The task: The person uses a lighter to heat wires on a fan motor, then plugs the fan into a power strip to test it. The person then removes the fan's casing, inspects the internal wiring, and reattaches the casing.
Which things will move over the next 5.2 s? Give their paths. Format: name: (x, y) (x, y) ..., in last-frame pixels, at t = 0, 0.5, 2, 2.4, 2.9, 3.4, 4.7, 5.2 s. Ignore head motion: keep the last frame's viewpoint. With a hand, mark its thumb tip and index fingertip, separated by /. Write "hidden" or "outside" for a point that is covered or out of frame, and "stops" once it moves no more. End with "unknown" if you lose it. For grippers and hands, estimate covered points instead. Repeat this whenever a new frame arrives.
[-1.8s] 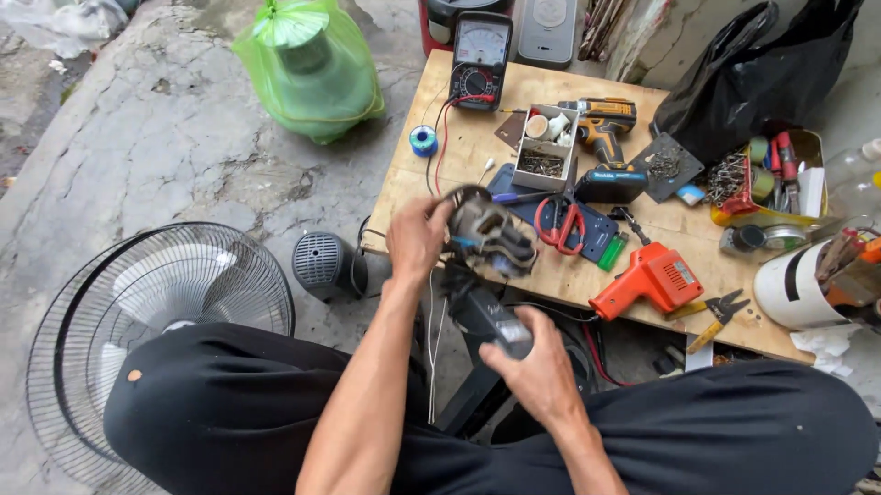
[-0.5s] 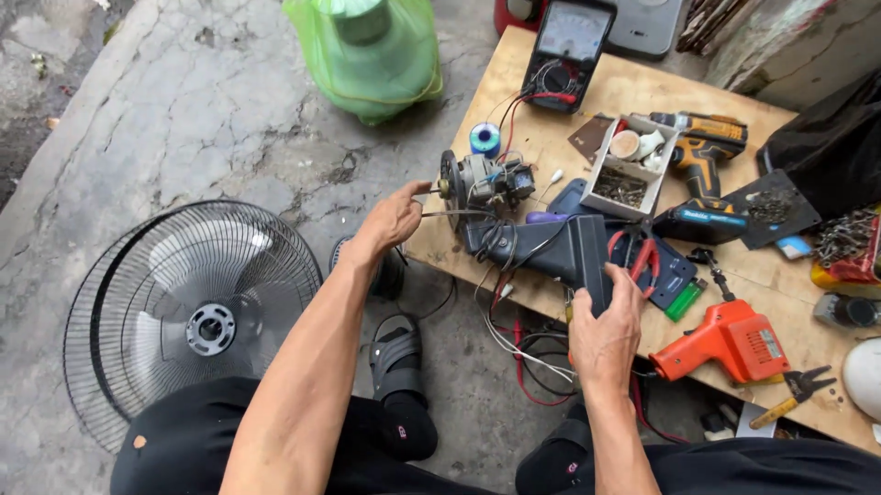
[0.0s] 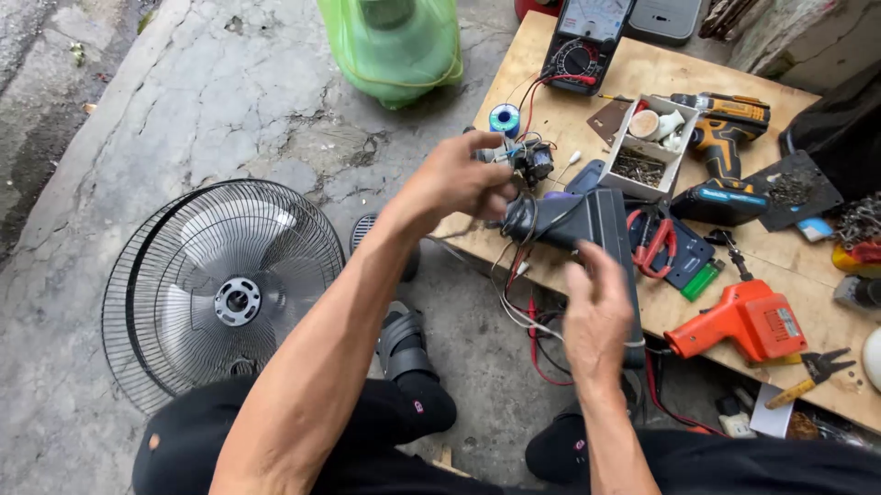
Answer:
black power cord with white plug: (461, 231) (459, 276) (848, 393) (802, 348) (698, 327) (778, 362) (769, 429) (743, 430)
white power strip: hidden hidden hidden hidden hidden outside (788, 472) outside
left hand: (513, 170)/(499, 143) (453, 154)/(437, 139) (855, 437)/(852, 492) (798, 295)/(773, 325) (717, 347)/(705, 316) (794, 372)/(782, 363) (749, 432)/(743, 414) (731, 435)/(720, 420)
right hand: (572, 269)/(582, 243) (467, 286)/(456, 294) outside (807, 419)/(779, 404) (756, 315)/(734, 323) (656, 352)/(640, 366) (763, 489)/(766, 489) outside

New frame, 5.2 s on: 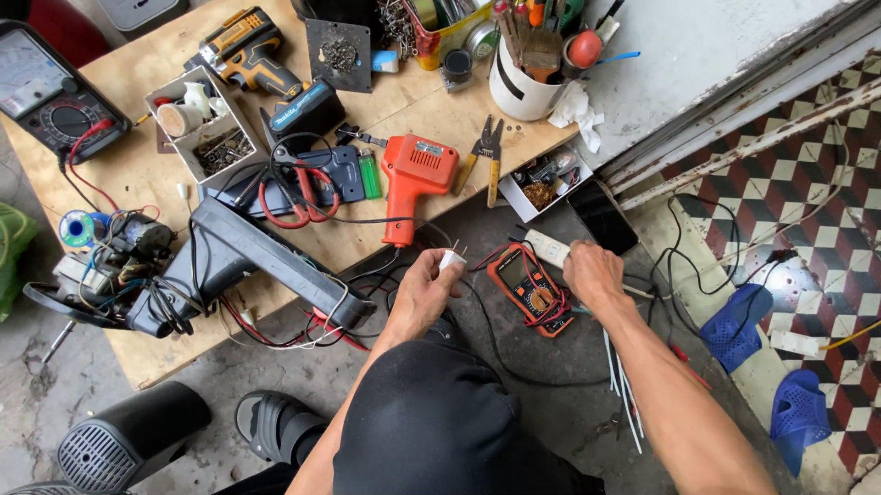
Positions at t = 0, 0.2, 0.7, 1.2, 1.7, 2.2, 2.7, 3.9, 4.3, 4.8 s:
black power cord with white plug: (452, 261) (441, 261) (432, 273) (419, 255) (445, 288) (452, 295) (436, 265) hidden hidden hidden
white power strip: (555, 252) (565, 254) (479, 278) (489, 265) (484, 289) (477, 297) (456, 267) (461, 283) stops
left hand: (461, 265)/(458, 258) (470, 264)/(464, 253) (464, 281)/(449, 274) (417, 272)/(416, 249) (441, 315)/(446, 280) (456, 326)/(455, 290) (433, 292)/(438, 264) (141, 360)/(139, 342) (213, 344)/(224, 327) (302, 361)/(320, 341)
right hand: (567, 263)/(577, 263) (584, 276)/(592, 265) (478, 318)/(484, 251) (468, 294)/(470, 241) (488, 310)/(475, 279) (479, 321)/(460, 284) (458, 298)/(444, 259) (126, 334)/(156, 332) (204, 274)/(228, 269) (259, 320)/(285, 286)

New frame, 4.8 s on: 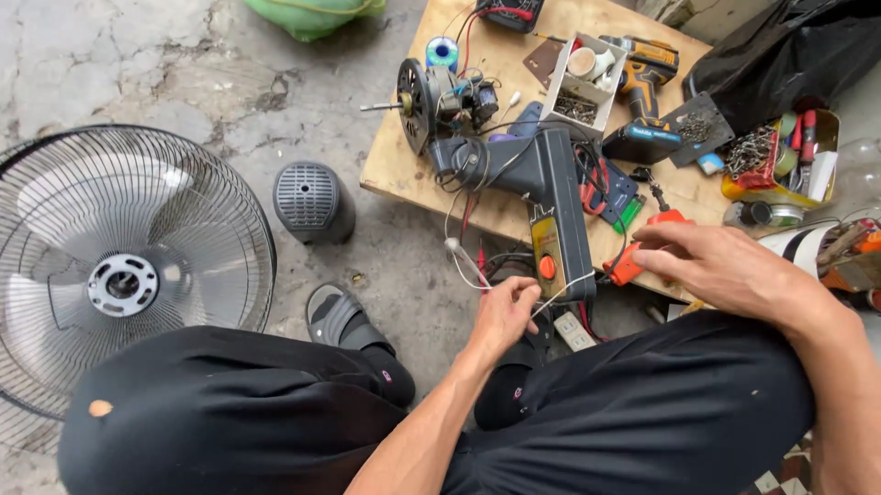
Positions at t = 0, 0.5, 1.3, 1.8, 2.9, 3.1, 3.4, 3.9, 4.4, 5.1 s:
dark grey fan body with exposed motor: (534, 170) (536, 171) (536, 175) (536, 175) (541, 175) (540, 175) (544, 171) (549, 175) (545, 180) (531, 190)
left hand: (535, 290)/(541, 288) (576, 383)/(571, 380) (527, 311)/(522, 287) (572, 358)/(569, 357) (612, 288)/(574, 271) (611, 286)/(569, 267) (604, 288)/(584, 276) (602, 289)/(578, 271) (595, 295)/(574, 281) (567, 306)/(537, 279)
right hand: (634, 255)/(630, 246) (590, 277)/(587, 276) (577, 308)/(577, 309) (618, 306)/(615, 300) (616, 334)/(605, 316) (602, 337)/(595, 321) (594, 335)/(578, 312) (593, 341)/(580, 344) (571, 322)/(561, 329) (539, 340)/(529, 333)

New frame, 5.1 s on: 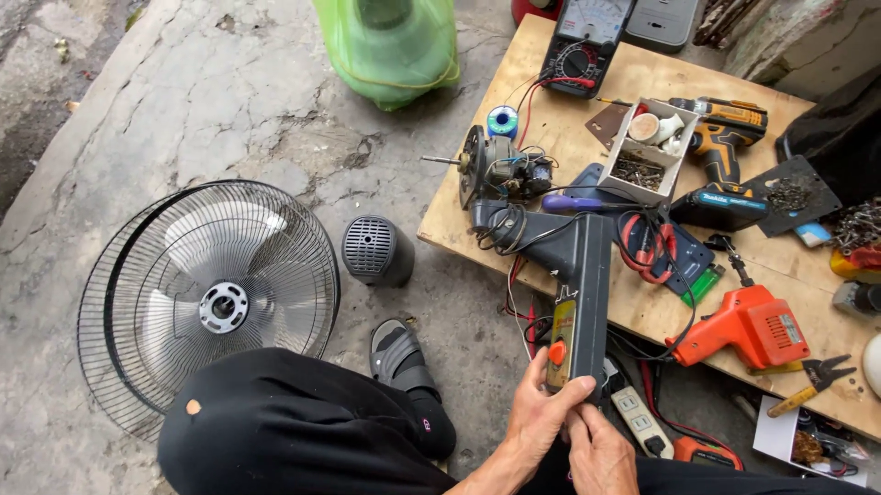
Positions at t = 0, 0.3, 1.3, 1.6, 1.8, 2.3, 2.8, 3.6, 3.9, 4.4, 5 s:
dark grey fan body with exposed motor: (574, 252) (573, 252) (573, 255) (558, 230) (559, 219) (558, 211) (561, 223) stops
left hand: (588, 380)/(567, 346) (584, 379)/(559, 347) (586, 383)/(566, 356) (552, 352)/(541, 329) (549, 341)/(524, 322) (553, 333)/(550, 325) (557, 345)/(555, 344) (550, 361)/(531, 341) (546, 366)/(542, 356) (536, 361)/(519, 339) (546, 354)/(520, 325)
right hand: (569, 411)/(562, 401) (568, 411)/(564, 405) (566, 412)/(557, 410) (538, 386)/(531, 395) (534, 372)/(528, 385) (532, 364)/(524, 369) (535, 377)/(529, 377) (537, 379)/(528, 374) (535, 384)/(525, 383) (536, 384)/(524, 379) (534, 381)/(527, 392)

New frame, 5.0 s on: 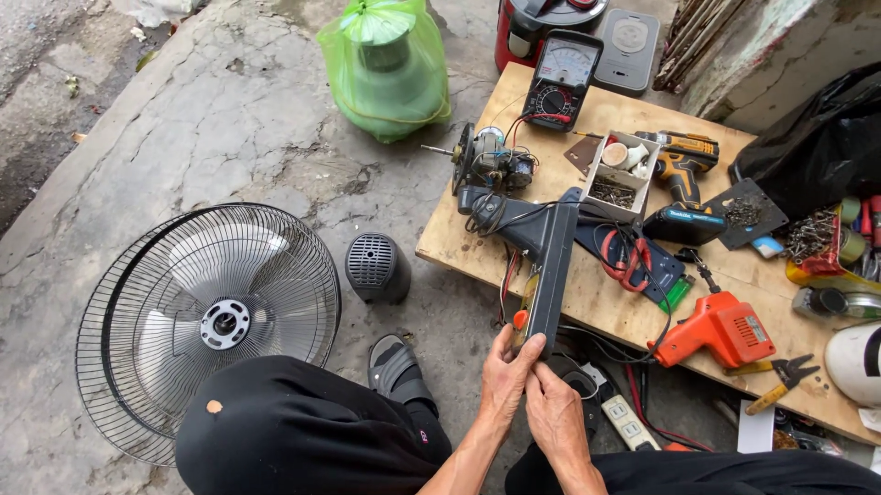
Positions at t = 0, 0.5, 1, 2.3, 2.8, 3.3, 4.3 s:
left hand: (538, 339)/(512, 323) (537, 336)/(518, 322) (538, 336)/(518, 323) (541, 336)/(516, 327) (539, 333)/(536, 342) (540, 333)/(536, 329) (543, 335)/(541, 334)
right hand: (528, 369)/(521, 381) (528, 371)/(519, 379) (527, 370)/(519, 381) (532, 376)/(524, 383) (530, 387)/(517, 386) (530, 375)/(528, 377) (534, 379)/(523, 371)

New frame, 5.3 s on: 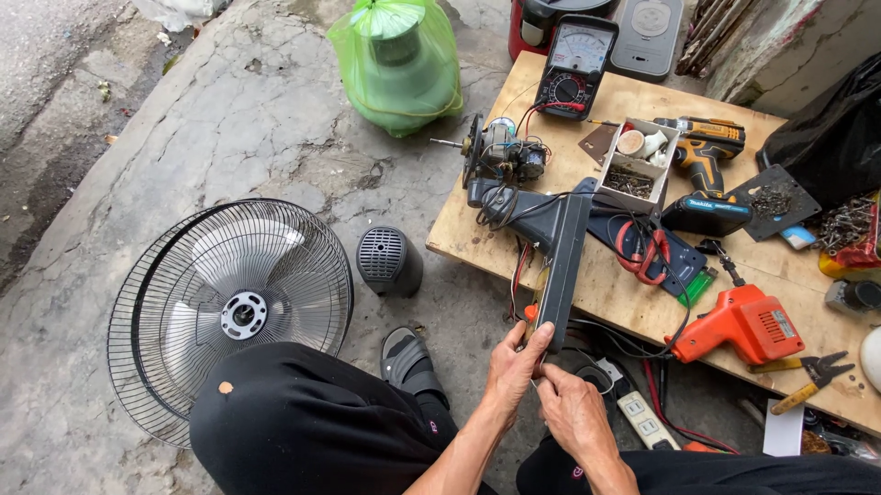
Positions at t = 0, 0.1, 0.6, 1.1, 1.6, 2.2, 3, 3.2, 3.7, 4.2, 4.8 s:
left hand: (548, 327)/(545, 340) (550, 327)/(549, 335) (551, 328)/(551, 329) (551, 328)/(550, 335) (550, 326)/(538, 318) (553, 327)/(552, 326) (553, 328)/(527, 320) (552, 326)/(555, 327) (551, 326)/(554, 324) (504, 308)/(527, 313) (532, 309)/(528, 306)
right hand: (547, 385)/(525, 379) (545, 377)/(528, 377) (546, 372)/(536, 378) (546, 371)/(532, 373) (551, 374)/(532, 365) (553, 377)/(532, 363) (553, 378)/(539, 372) (550, 379)/(535, 370) (543, 371)/(537, 378) (537, 376)/(528, 368) (642, 377)/(630, 328)

